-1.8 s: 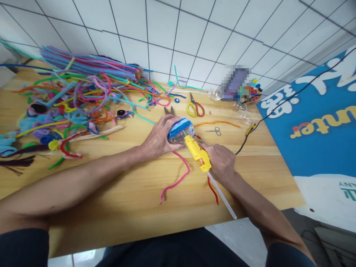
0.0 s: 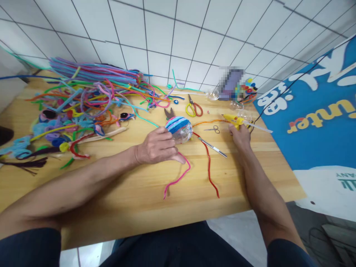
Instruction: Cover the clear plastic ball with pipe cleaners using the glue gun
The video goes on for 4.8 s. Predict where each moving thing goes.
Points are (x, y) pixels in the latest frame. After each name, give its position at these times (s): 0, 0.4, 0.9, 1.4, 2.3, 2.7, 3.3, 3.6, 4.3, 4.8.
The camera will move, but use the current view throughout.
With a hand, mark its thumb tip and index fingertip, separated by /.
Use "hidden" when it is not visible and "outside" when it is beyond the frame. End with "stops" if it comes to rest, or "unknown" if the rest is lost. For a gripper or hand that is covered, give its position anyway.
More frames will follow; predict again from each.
red pipe cleaner: (209, 162) (209, 162) (209, 162) (209, 162) (216, 161) (211, 131) (188, 159) (184, 162) (198, 139) (199, 118)
left hand: (179, 162)/(172, 154) (183, 160)/(179, 159) (188, 161)/(183, 160) (177, 135)/(181, 134) (205, 144)/(196, 144) (204, 122)/(194, 131) (181, 163)/(176, 168) (186, 167)/(182, 168) (173, 147)/(165, 160) (180, 147)/(173, 160)

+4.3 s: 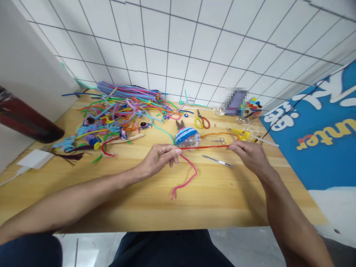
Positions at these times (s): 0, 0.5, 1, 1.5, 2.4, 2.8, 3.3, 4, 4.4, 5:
red pipe cleaner: (206, 147) (206, 128) (211, 152) (213, 143) (224, 122) (224, 120) (226, 118) (224, 119) (223, 121) (232, 130)
left hand: (184, 150)/(176, 162) (190, 150)/(183, 163) (194, 155)/(191, 168) (196, 155)/(196, 166) (190, 147)/(190, 130) (188, 141)/(190, 131) (188, 141)/(189, 132) (187, 139)/(188, 134) (188, 141)/(188, 135) (188, 142)/(187, 135)
right hand: (230, 145)/(228, 150) (226, 156)/(229, 142) (204, 155)/(200, 152) (198, 151)/(198, 154) (191, 137)/(195, 139) (192, 136)/(196, 138) (192, 135)/(196, 138) (191, 137)/(196, 139) (191, 136)/(197, 138) (192, 139)/(191, 141)

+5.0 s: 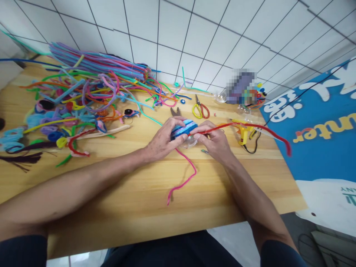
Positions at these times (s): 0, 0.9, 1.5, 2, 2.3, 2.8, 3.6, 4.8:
red pipe cleaner: (243, 124) (220, 105) (222, 108) (224, 107) (224, 105) (227, 120) (210, 135) (206, 138)
left hand: (187, 137)/(186, 128) (187, 138)/(186, 129) (189, 137)/(184, 128) (190, 135)/(186, 123) (190, 137)/(191, 122) (189, 137)/(190, 124) (189, 137)/(189, 124) (191, 145)/(192, 124)
right hand: (192, 134)/(190, 135) (193, 132)/(194, 135) (195, 132)/(198, 133) (194, 133)/(198, 133) (197, 134)/(197, 133) (199, 133)/(202, 136) (197, 134)/(197, 135) (197, 140)/(197, 141)

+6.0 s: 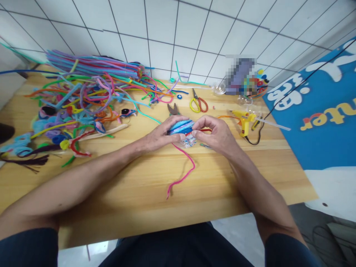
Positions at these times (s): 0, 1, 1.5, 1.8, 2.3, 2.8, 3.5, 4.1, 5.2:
yellow hot glue gun: (246, 119) (246, 119) (247, 119) (299, 118) (214, 154) (208, 150) stops
red pipe cleaner: (206, 131) (218, 109) (216, 113) (214, 113) (210, 109) (207, 111) (218, 108) (209, 114) (217, 112)
right hand: (192, 133)/(194, 131) (228, 135)/(230, 137) (236, 122)/(241, 124) (272, 122)/(275, 119) (210, 152)/(206, 146) (208, 149)/(203, 143) (212, 149)/(206, 143) (215, 144)/(208, 140) (212, 145)/(207, 145)

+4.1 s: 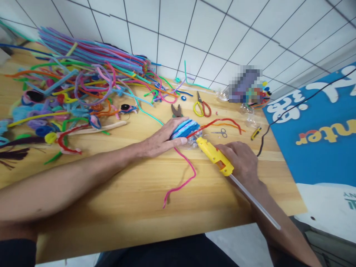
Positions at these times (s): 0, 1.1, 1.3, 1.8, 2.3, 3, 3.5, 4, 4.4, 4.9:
red pipe cleaner: (216, 121) (224, 119) (227, 121) (223, 123) (227, 120) (228, 119) (229, 120) (226, 118) (228, 119) (230, 119)
right hand: (219, 152)/(212, 147) (215, 153)/(209, 152) (214, 154)/(208, 153) (217, 152)/(212, 152) (216, 153)/(211, 153) (214, 155)/(210, 154) (214, 155)/(210, 155) (214, 155)/(210, 154) (211, 156)/(208, 156) (221, 149)/(217, 151)

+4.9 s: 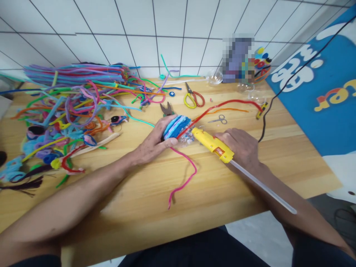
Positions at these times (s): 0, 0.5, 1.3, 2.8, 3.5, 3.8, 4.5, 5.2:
yellow hot glue gun: (214, 145) (213, 147) (211, 151) (206, 158) (212, 148) (214, 146) (210, 153) (212, 150)
red pipe cleaner: (219, 105) (218, 104) (214, 108) (214, 101) (214, 111) (212, 108) (213, 111) (209, 109)
right hand: (217, 139)/(214, 141) (216, 141)/(212, 143) (213, 146)/(209, 147) (206, 150)/(204, 150) (216, 143)/(212, 144) (216, 142)/(213, 142) (211, 147)/(208, 148) (215, 145)/(210, 146)

